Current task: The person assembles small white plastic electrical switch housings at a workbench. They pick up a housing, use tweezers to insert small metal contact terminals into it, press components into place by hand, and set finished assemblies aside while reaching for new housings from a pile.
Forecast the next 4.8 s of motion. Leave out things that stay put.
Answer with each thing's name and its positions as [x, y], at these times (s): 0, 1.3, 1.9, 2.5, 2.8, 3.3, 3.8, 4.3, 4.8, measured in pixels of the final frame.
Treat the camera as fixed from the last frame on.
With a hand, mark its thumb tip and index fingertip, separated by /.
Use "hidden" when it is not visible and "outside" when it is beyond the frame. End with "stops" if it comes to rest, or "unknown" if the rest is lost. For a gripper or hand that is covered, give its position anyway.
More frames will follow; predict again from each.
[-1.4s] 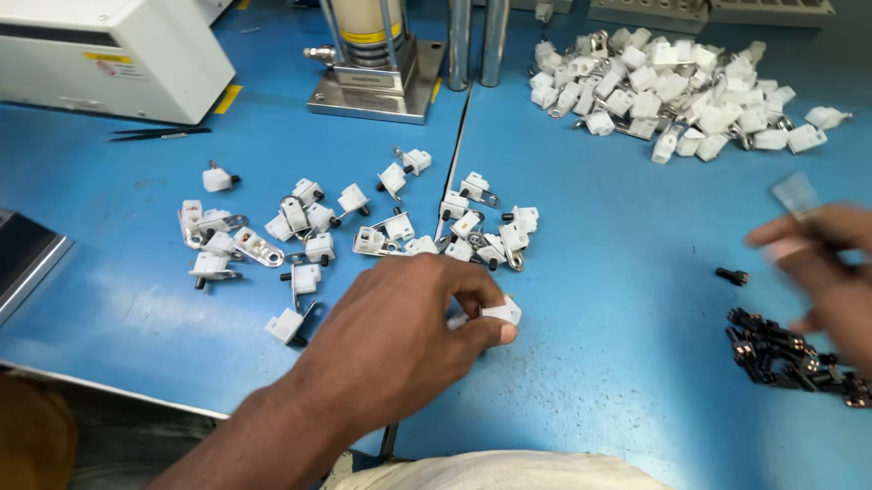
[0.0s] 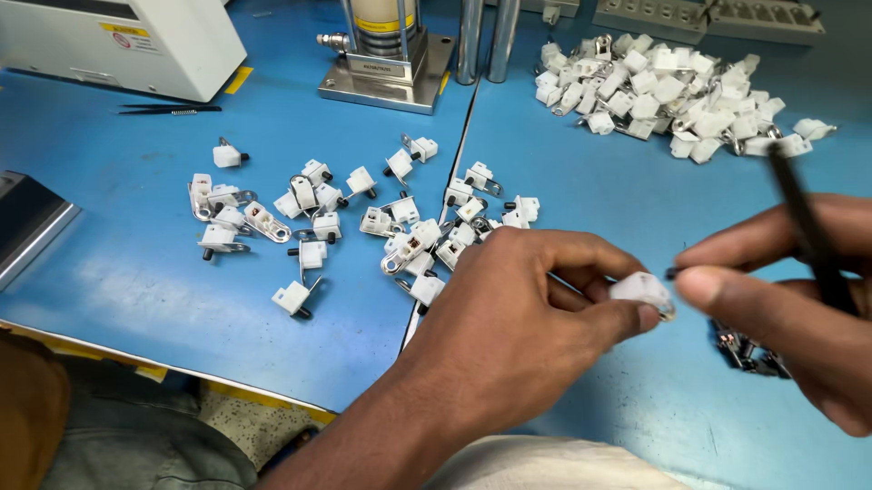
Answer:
black metal tweezers: [812, 238] [838, 298] [722, 264] [620, 115] [675, 261] [758, 287] [773, 272] [792, 253] [760, 222]
white switch housing: [640, 293] [659, 280] [678, 286] hidden hidden hidden hidden hidden hidden
white switch housing: [599, 122] [599, 122] [599, 122] [601, 127] [589, 277] [653, 325] [665, 245] [609, 254] [640, 263]
black plunger with copper contact: hidden hidden hidden hidden hidden hidden [714, 206] [619, 247] [661, 259]
left hand: [662, 319]/[647, 294] [672, 295]/[665, 279] [695, 308]/[674, 302] [512, 208]/[495, 180] [604, 282]/[618, 257] [689, 360]/[674, 329] [700, 267]/[659, 268] [647, 267]/[616, 258] [673, 299]/[636, 286]
right hand: [703, 284]/[719, 278] [802, 186]/[761, 154] [756, 177]/[663, 187] [597, 140]/[623, 147] [656, 281]/[658, 290] [718, 323]/[748, 329] [762, 204]/[738, 209] [733, 235]/[730, 232] [837, 111]/[744, 127]

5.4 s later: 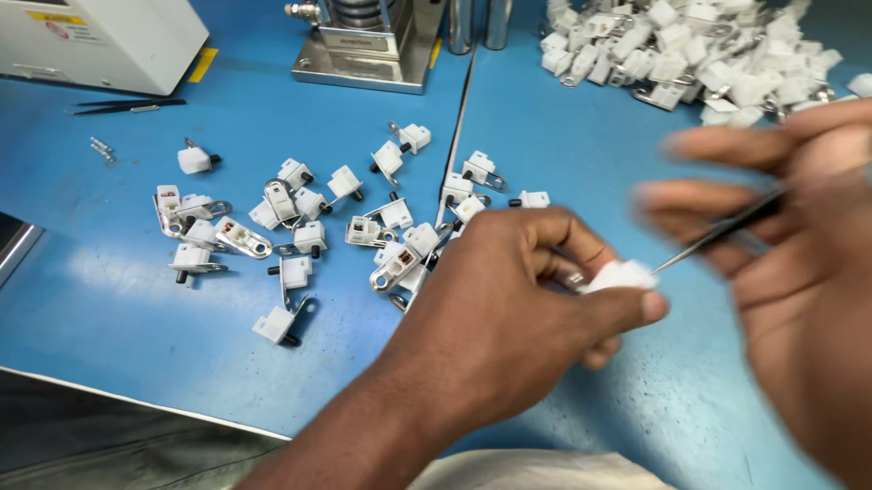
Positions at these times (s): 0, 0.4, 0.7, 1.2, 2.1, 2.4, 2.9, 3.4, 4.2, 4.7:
black metal tweezers: [736, 223] [747, 87] [804, 190] outside [816, 352] [818, 352] outside outside [817, 348] [813, 354]
white switch housing: [736, 115] [734, 114] [728, 171] [714, 408] [639, 385] [639, 381] [629, 388] [671, 409] hidden hidden
left hand: [654, 300]/[614, 298] [531, 237]/[492, 220] [675, 251]/[681, 145] [767, 445]/[711, 411] [671, 428]/[633, 363] [667, 422]/[655, 373] [675, 437]/[664, 380] [716, 452]/[683, 386] [675, 305]/[672, 292] [728, 319]/[736, 304]
right hand: [830, 137]/[766, 134] [719, 119]/[759, 117] [739, 159]/[735, 207] [832, 328]/[821, 313] [729, 363]/[764, 348] [733, 364]/[750, 366] [764, 339]/[748, 338] outside/[859, 151] [722, 320]/[707, 312] [743, 327]/[700, 310]

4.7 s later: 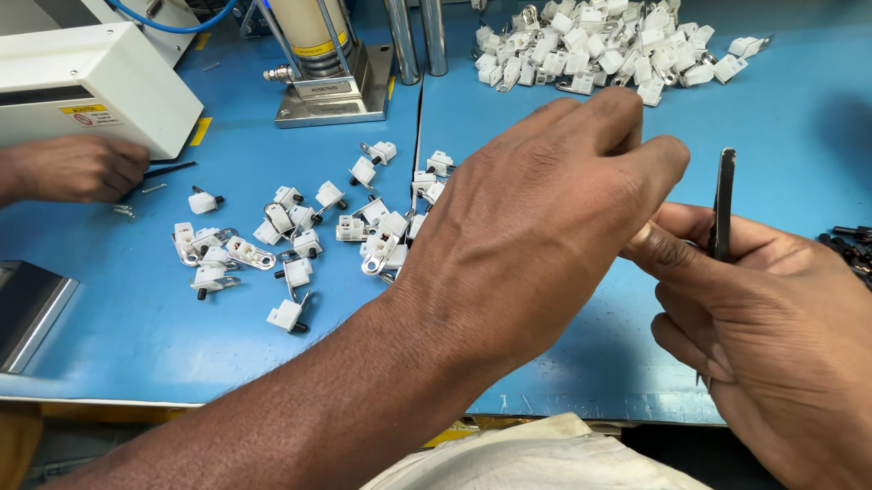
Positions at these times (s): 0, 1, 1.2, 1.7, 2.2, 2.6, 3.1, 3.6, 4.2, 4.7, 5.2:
black metal tweezers: [719, 238] [766, 158] [724, 176] [648, 199] [706, 76] [723, 253] [698, 206] [689, 167] [658, 219] [684, 157] [649, 148]
white switch housing: hidden [601, 266] [586, 268] [556, 261] hidden hidden hidden hidden hidden hidden hidden
white switch housing: [650, 93] [650, 93] [650, 93] [650, 93] [675, 101] [607, 262] [583, 274] [570, 210] [548, 243] [573, 233] [556, 215]
black plunger with copper contact: hidden hidden hidden hidden hidden hidden hidden [607, 183] [606, 205] [606, 227] [587, 209]
left hand: [626, 207]/[626, 192] [627, 309]/[598, 278] [616, 298]/[590, 274] [582, 274]/[560, 269] [456, 193]/[439, 161] [617, 246]/[621, 261] [613, 294]/[602, 288] [597, 235]/[580, 223] [582, 253]/[573, 239] [599, 257]/[588, 254] [585, 236]/[574, 231]
right hand: [661, 230]/[635, 233] [843, 133]/[759, 141] [798, 113]/[736, 92] [709, 180]/[677, 181] [659, 108]/[674, 116] [673, 292]/[655, 269] [664, 242]/[666, 226] [652, 167]/[623, 188] [648, 209]/[626, 232] [700, 74]/[634, 120] [667, 55]/[605, 85]

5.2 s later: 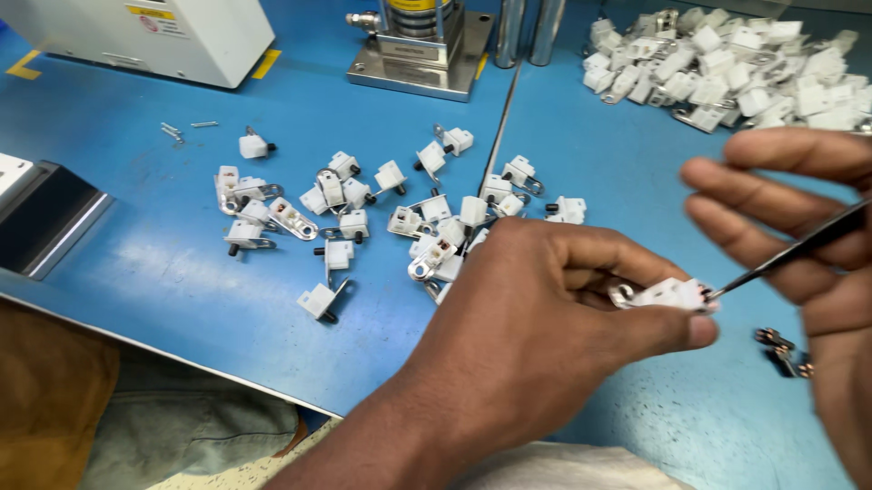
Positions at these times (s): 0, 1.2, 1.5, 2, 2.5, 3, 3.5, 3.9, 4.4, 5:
black metal tweezers: [811, 242] [687, 291] [685, 266] [716, 335] [837, 318] [745, 313] outside outside outside outside
white switch housing: [670, 295] [559, 239] hidden hidden hidden hidden hidden hidden hidden hidden
white switch housing: [704, 117] [704, 117] [704, 117] [704, 117] [704, 117] [719, 121] [736, 216] [720, 276] [714, 298] [691, 294]
black plunger with copper contact: hidden hidden hidden hidden [759, 329] [700, 327] [726, 293] [753, 259] [810, 250] [713, 291]
left hand: [707, 338]/[680, 314] [577, 260]/[567, 223] [611, 334]/[609, 286] [565, 282]/[567, 255] [663, 185]/[668, 142] [732, 137]/[686, 112] [764, 253]/[716, 217] [762, 315]/[701, 289] [760, 342]/[719, 298] [705, 336]/[681, 305]
right hand: outside/[769, 143] [670, 305]/[661, 305] [665, 281]/[654, 280] [699, 293]/[670, 296] [760, 341]/[784, 322] [701, 345]/[727, 352] [770, 276]/[771, 277] [802, 262]/[775, 271] [822, 246]/[803, 244] [836, 213]/[784, 219]

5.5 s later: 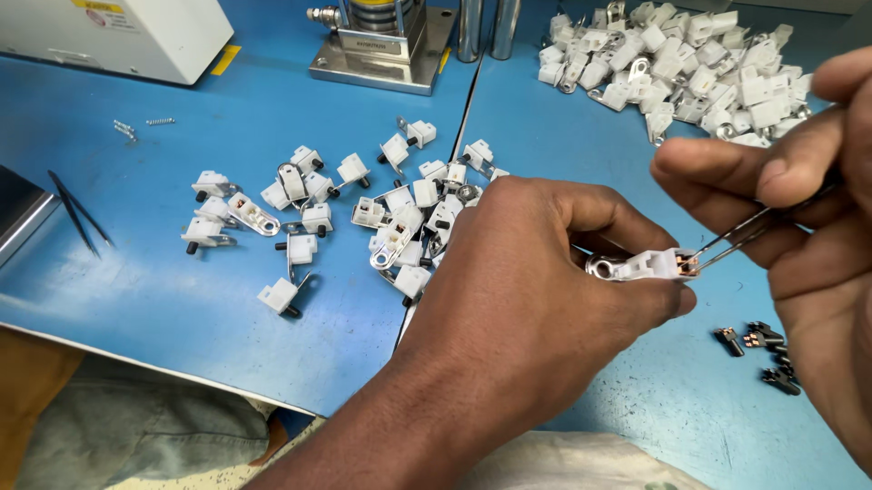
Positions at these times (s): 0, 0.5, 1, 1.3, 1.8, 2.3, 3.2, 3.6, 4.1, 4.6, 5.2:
black metal tweezers: [763, 225] [724, 242] [748, 262] [755, 269] [778, 304] outside [804, 339] [782, 255] [701, 117] [769, 327] [799, 301]
white switch housing: [654, 265] [660, 264] [461, 188] hidden hidden hidden hidden hidden hidden hidden hidden
white switch housing: [747, 140] [761, 149] [769, 155] [662, 289] [682, 332] [672, 336] [690, 358] [636, 294] [448, 177] hidden hidden
white switch housing: [659, 120] [659, 120] [659, 120] [659, 120] [659, 120] [659, 120] [659, 120] [659, 120] [669, 133] [585, 299] [612, 339]
left hand: [687, 305]/[658, 277] [687, 307]/[646, 280] [495, 212]/[477, 182] [670, 309]/[648, 288] [708, 367]/[670, 345] [708, 363]/[679, 343] [737, 395]/[701, 372] [671, 312]/[654, 310] [485, 185]/[447, 171] [647, 325]/[613, 334] [658, 387]/[629, 363]
right hand: outside/[794, 87] [824, 183]/[743, 180] [746, 171]/[765, 163] [725, 306]/[719, 277] [731, 341]/[746, 326] [745, 320]/[743, 297] outside/[773, 212] [847, 214]/[827, 209] [660, 152]/[690, 166] [696, 356]/[700, 333] [751, 337]/[757, 319]

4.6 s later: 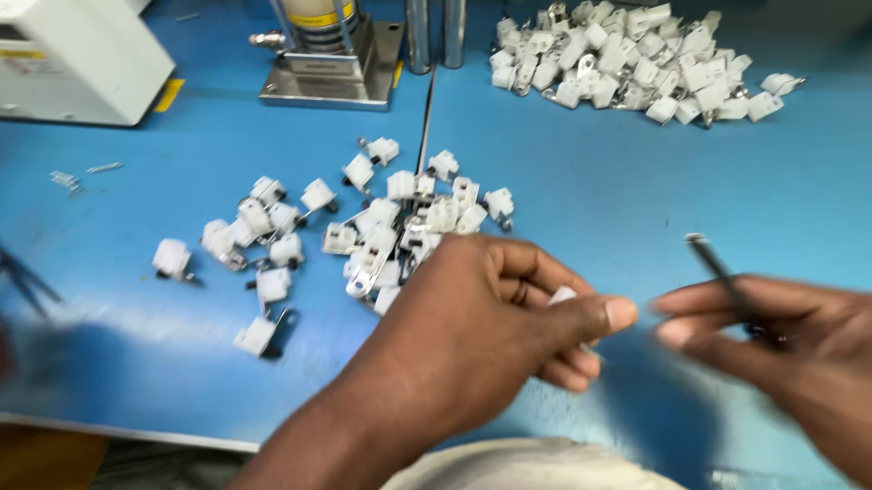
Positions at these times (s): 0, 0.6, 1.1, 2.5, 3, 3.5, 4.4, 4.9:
black metal tweezers: [736, 297] [758, 267] [788, 233] [669, 258] [585, 79] [708, 276] [754, 196] [797, 208]
white switch housing: [565, 299] [596, 336] [619, 302] [600, 288] hidden hidden hidden hidden
white switch housing: [567, 95] [567, 95] [567, 95] [567, 95] [575, 94] [569, 312] [596, 264] [620, 285]
black plunger with copper contact: hidden [727, 287] [641, 279] hidden hidden hidden hidden hidden
black plunger with copper contact: hidden hidden hidden hidden hidden hidden [645, 231] [648, 271]
left hand: [627, 317]/[595, 328] [645, 376]/[615, 355] [658, 354]/[624, 339] [642, 327]/[609, 326] [424, 240]/[383, 228] [613, 338]/[588, 360] [639, 289]/[622, 261] [660, 328]/[626, 305]
right hand: [675, 333]/[675, 311] [721, 306]/[725, 289] [689, 280]/[698, 262] [653, 168]/[576, 180] [576, 113]/[593, 89] [648, 325]/[643, 291] [662, 238]/[676, 232] [830, 61]/[751, 105]

